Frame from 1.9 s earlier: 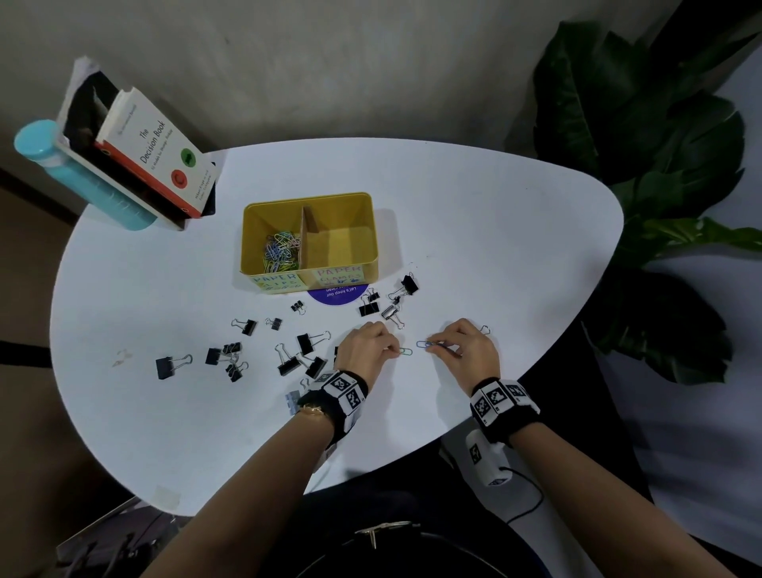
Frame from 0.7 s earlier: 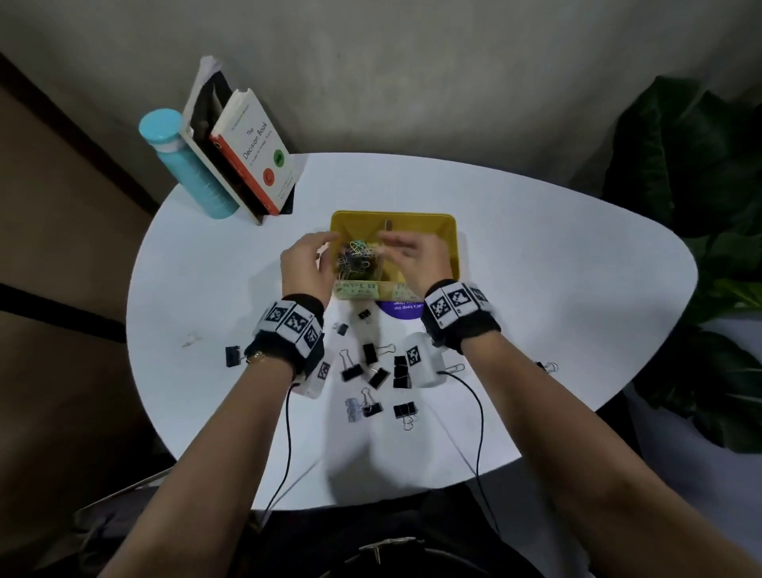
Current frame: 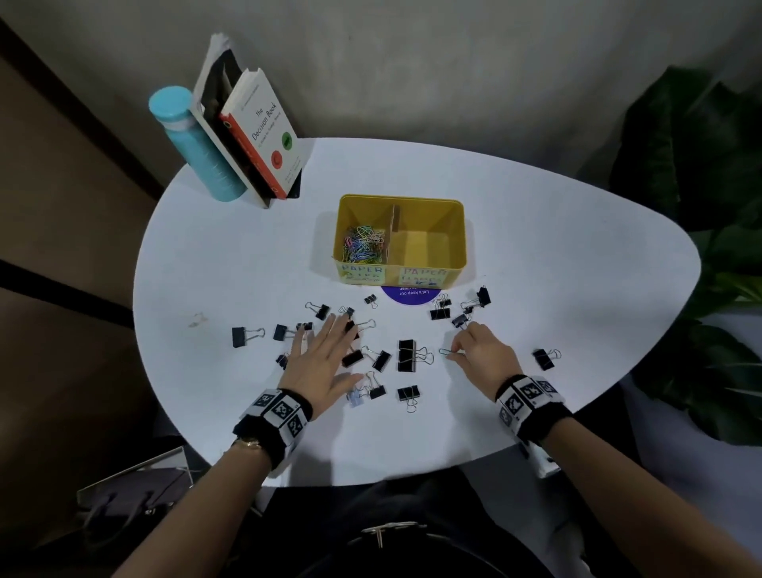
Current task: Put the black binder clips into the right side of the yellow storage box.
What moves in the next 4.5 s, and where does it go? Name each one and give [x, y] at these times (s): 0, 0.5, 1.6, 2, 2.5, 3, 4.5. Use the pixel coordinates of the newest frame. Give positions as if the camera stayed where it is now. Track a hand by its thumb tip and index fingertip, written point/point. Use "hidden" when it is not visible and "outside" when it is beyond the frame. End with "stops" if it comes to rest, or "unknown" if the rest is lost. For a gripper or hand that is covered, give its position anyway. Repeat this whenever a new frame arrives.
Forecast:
black binder clip: [543, 359] [543, 359] [543, 359] [494, 363] [426, 370] [445, 352] hidden
small black binder clip: [377, 392] [377, 392] [377, 392] [377, 392] [377, 392] [377, 392] [372, 355]
black binder clip: [351, 328] [369, 336] [369, 336] [369, 336] [369, 336] [369, 336] hidden
black binder clip: [483, 297] [483, 297] [483, 297] [483, 297] [417, 329] hidden hidden
left hand: [361, 369]/[352, 327] [344, 347]/[331, 314] [296, 338]/[292, 339] [379, 409]/[362, 349] [352, 368]/[350, 361] [357, 343]/[355, 341] [375, 366]/[369, 336]
right hand: [450, 356]/[459, 352] [364, 227]/[358, 226] [543, 335]/[557, 333] [432, 367]/[449, 332] [403, 391]/[416, 344] [443, 363]/[440, 346] [433, 357]/[433, 334]

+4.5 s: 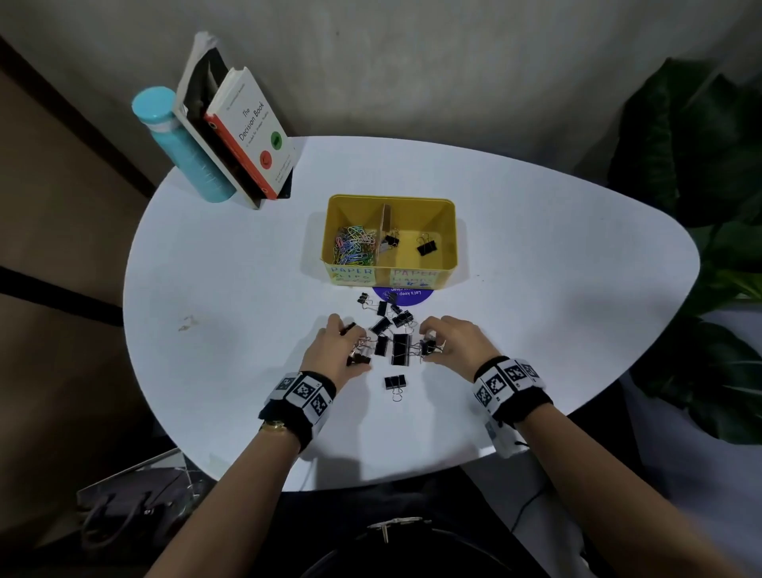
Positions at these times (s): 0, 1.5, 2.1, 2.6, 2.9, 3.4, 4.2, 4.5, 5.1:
black binder clip: [395, 383] [395, 383] [395, 383] [395, 383] [395, 379] [437, 358] hidden hidden hidden
large black binder clip: [401, 349] [402, 331] [441, 217] hidden hidden hidden hidden hidden hidden
black binder clip: [381, 346] [381, 346] [367, 349] [354, 352] [349, 351] [340, 356] [348, 308] [400, 234] hidden
left hand: [366, 369]/[360, 338] [394, 372]/[359, 324] [366, 354]/[370, 334] [352, 365]/[363, 355] [354, 371]/[357, 359] [342, 371]/[345, 350] [365, 332]/[363, 311] [413, 240]/[409, 228] [400, 332]/[390, 319]
right hand: [425, 359]/[424, 336] [399, 346]/[403, 318] [424, 227]/[442, 207] [412, 379]/[433, 335] [384, 392]/[402, 351] [432, 378]/[431, 355] [421, 389]/[399, 329] [437, 369]/[426, 341] [452, 303]/[451, 280]

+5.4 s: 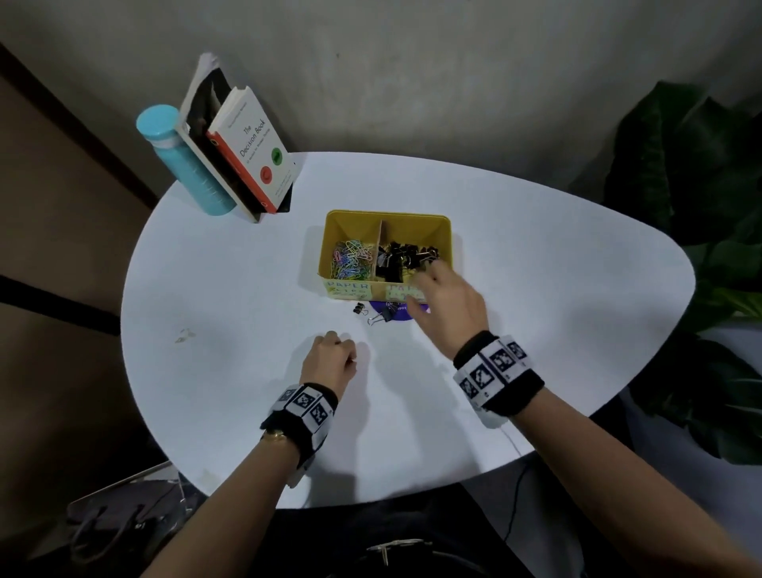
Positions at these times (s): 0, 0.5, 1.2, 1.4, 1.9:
left hand: [349, 362]/[350, 357] [373, 318]/[374, 313] [352, 343]/[365, 315] [357, 329]/[366, 313] [409, 261]/[418, 245]
right hand: [414, 295]/[416, 278] [415, 353]/[406, 336] [430, 299]/[427, 292] [422, 269]/[416, 252] [485, 279]/[474, 268]

